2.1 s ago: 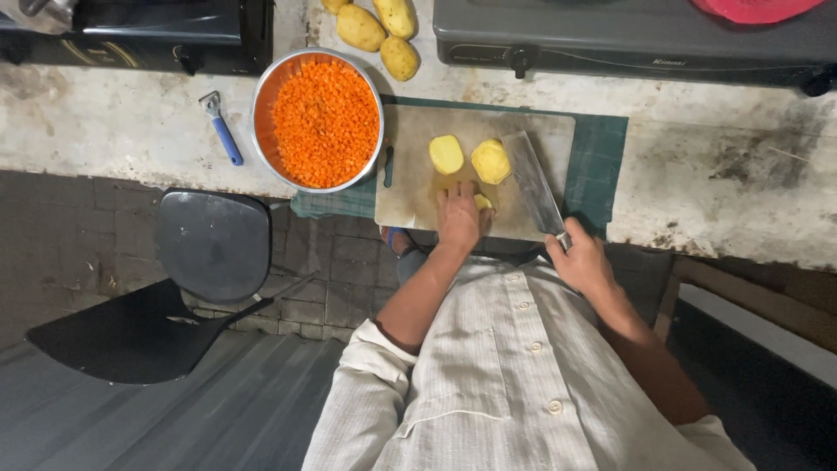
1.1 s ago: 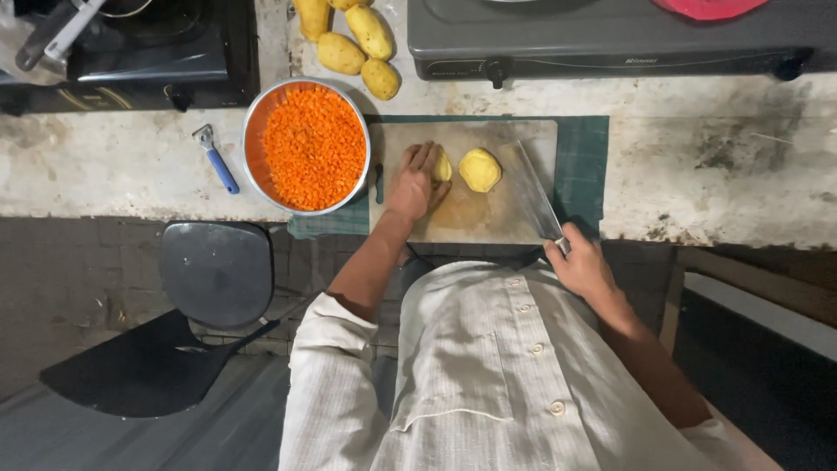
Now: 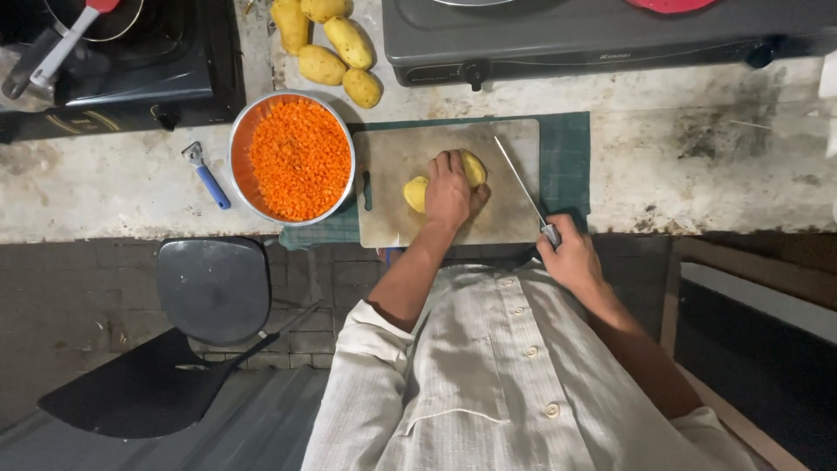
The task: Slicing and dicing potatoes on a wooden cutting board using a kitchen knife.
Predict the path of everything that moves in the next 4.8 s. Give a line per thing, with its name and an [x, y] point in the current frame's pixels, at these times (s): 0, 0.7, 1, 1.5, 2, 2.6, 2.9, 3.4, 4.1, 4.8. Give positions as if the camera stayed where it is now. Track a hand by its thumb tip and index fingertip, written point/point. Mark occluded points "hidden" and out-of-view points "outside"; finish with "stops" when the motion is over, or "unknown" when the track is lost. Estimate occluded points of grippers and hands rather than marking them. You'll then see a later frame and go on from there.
steel cleaver knife: [524, 190] [520, 189] [526, 182] [527, 160] [561, 149] [568, 153] [549, 177] [493, 197] [488, 199] [482, 198]
peeled yellow potato pieces: [417, 194] [417, 194] [417, 194] [417, 194] [423, 195] [466, 173] [467, 176] [465, 199] stops
rounded stack of potato slices: [469, 169] [469, 171] [463, 169] [386, 216] stops
left hand: [481, 192]/[455, 152] [481, 196]/[456, 152] [475, 193]/[446, 149] [397, 237]/[367, 201] [427, 205]/[416, 176] [479, 194]/[459, 155] [479, 191]/[462, 156] [477, 220]/[455, 185] [480, 210]/[475, 198] [478, 208]/[475, 198]
right hand: [541, 238]/[548, 221] [538, 241]/[544, 222] [543, 235]/[549, 215] [545, 219]/[548, 196] [575, 210]/[579, 189] [575, 213]/[580, 192] [562, 226]/[565, 205] [521, 243]/[517, 219] stops

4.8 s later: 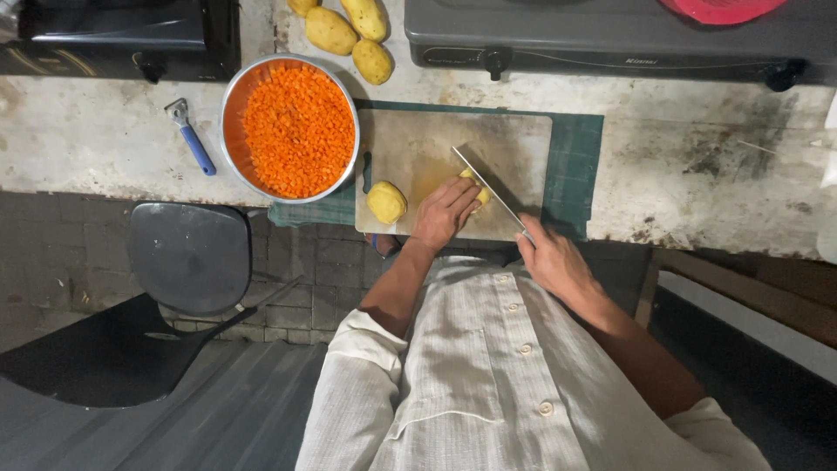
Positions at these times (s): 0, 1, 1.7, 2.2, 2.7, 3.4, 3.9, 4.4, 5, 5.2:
steel cleaver knife: [489, 191] [485, 177] [487, 193] [479, 180] [483, 188] [483, 192] [484, 188] [481, 195] [474, 186] [473, 185]
right hand: [518, 240]/[519, 216] [512, 229]/[520, 220] [519, 242]/[525, 236] [509, 228]/[515, 215] [511, 237]/[520, 225] [512, 245]/[519, 234] [510, 236]/[521, 224] [509, 246]/[518, 238] [502, 232]/[509, 217] [499, 230]/[508, 219]

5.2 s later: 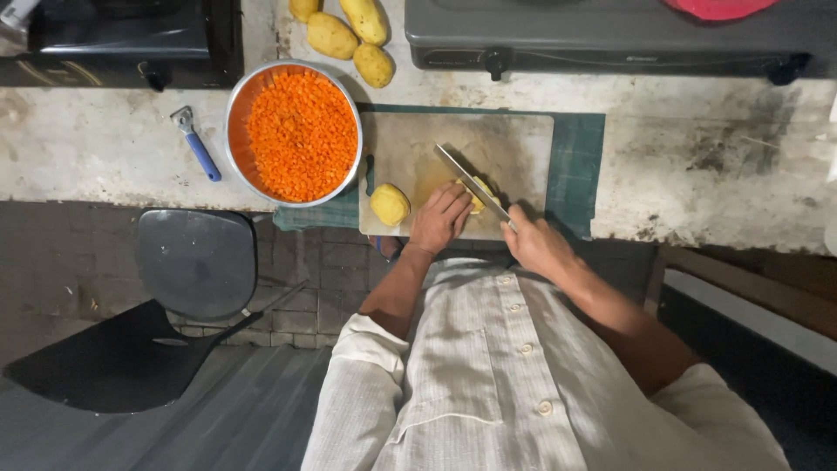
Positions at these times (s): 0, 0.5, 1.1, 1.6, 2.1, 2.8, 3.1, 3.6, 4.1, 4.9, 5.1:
left hand: [475, 206]/[473, 197] [473, 205]/[472, 197] [474, 204]/[472, 197] [471, 205]/[470, 200] [470, 206]/[469, 201] [466, 209]/[466, 203] [465, 210]/[465, 204] [464, 209]/[465, 204] [464, 211]/[463, 205] [456, 203]/[453, 193] [486, 219]/[486, 183]
right hand: [502, 229]/[511, 218] [511, 244]/[519, 233] [503, 235]/[509, 215] [507, 232]/[513, 223] [505, 240]/[514, 230] [497, 231]/[505, 219] [501, 237]/[510, 228] [500, 242]/[509, 228] [494, 229]/[498, 215] [515, 221]/[523, 216] [506, 227]/[511, 213]

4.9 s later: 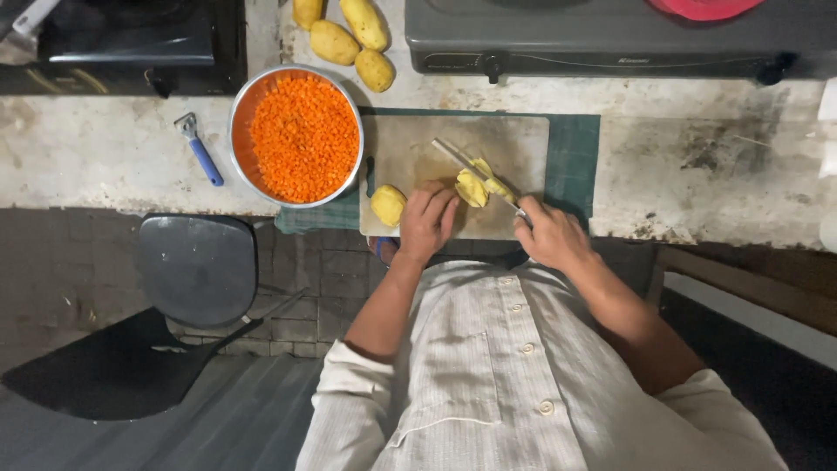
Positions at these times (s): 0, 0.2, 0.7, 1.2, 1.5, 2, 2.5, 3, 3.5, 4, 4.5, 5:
steel cleaver knife: [479, 175] [465, 173] [467, 180] [489, 210] [505, 236] [553, 222] [523, 203] [499, 193] stops
left hand: [457, 201]/[455, 191] [488, 215]/[487, 179] [489, 217]/[487, 177] [485, 197]/[494, 178] [484, 194]/[500, 181] [469, 209]/[500, 177] [481, 206]/[472, 172] [489, 199]/[478, 169] [489, 211]/[466, 158] [485, 207]/[452, 163] [480, 201]/[467, 173] [485, 208]/[483, 190]
right hand: [516, 219]/[524, 213] [507, 225]/[512, 211] [504, 232]/[507, 220] [516, 250]/[522, 243] [551, 282]/[554, 270] [581, 276]/[586, 256] [548, 258]/[554, 241] [514, 249]/[523, 235] [512, 247]/[520, 234] [513, 244]/[519, 237] [511, 240]/[517, 234] [521, 238]/[526, 230]

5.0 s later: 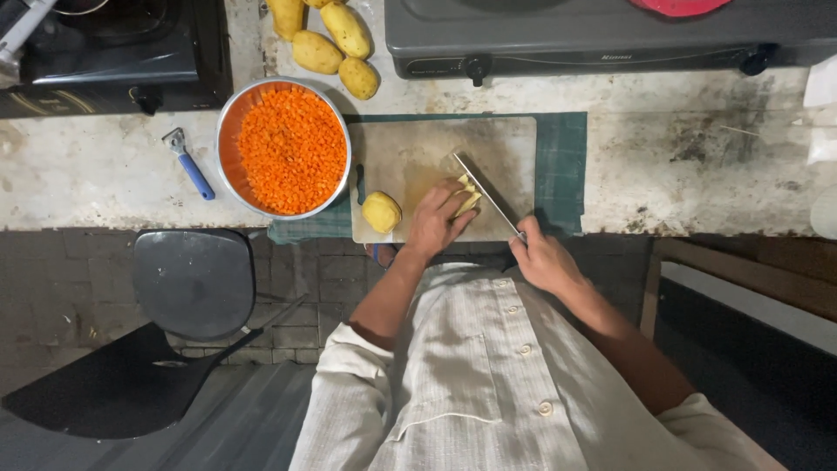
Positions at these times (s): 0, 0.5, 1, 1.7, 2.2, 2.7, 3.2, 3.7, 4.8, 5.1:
steel cleaver knife: [488, 194] [485, 198] [481, 194] [466, 173] [483, 198] [470, 189] [477, 188] [473, 199] stops
left hand: [478, 213]/[475, 195] [475, 209]/[473, 200] [476, 208]/[474, 200] [476, 208]/[474, 200] [477, 208]/[475, 201] [478, 208]/[476, 199] [473, 213]/[468, 202] [468, 213]/[465, 204] stops
right hand: [515, 241]/[520, 232] [514, 243]/[520, 230] [508, 243]/[517, 235] [495, 213]/[502, 207] [511, 247]/[519, 244] [497, 233]/[504, 223] [504, 236]/[512, 228] [502, 244]/[511, 241] [497, 240]/[507, 235] [496, 242]/[505, 240]

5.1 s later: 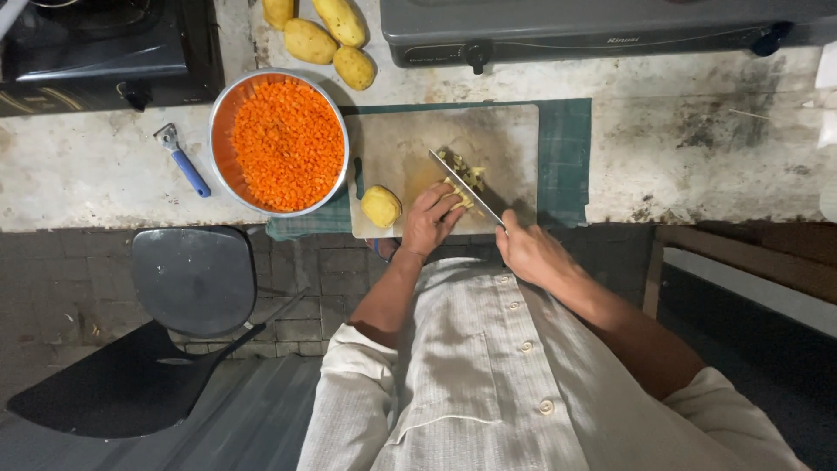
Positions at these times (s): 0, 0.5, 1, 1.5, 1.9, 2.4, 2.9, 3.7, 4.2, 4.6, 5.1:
steel cleaver knife: [468, 188] [457, 178] [461, 177] [464, 192] [459, 190] [450, 172] [459, 191] [441, 179] [452, 181] [450, 191] [445, 188]
right hand: [498, 233]/[507, 231] [490, 218]/[495, 209] [492, 221]/[503, 217] [496, 235]/[505, 229] [491, 233]/[497, 230] [481, 211]/[487, 202] [491, 234]/[500, 226] [478, 218]/[481, 207] [485, 221]/[494, 211] [484, 235]/[492, 227] [478, 228]/[484, 218]

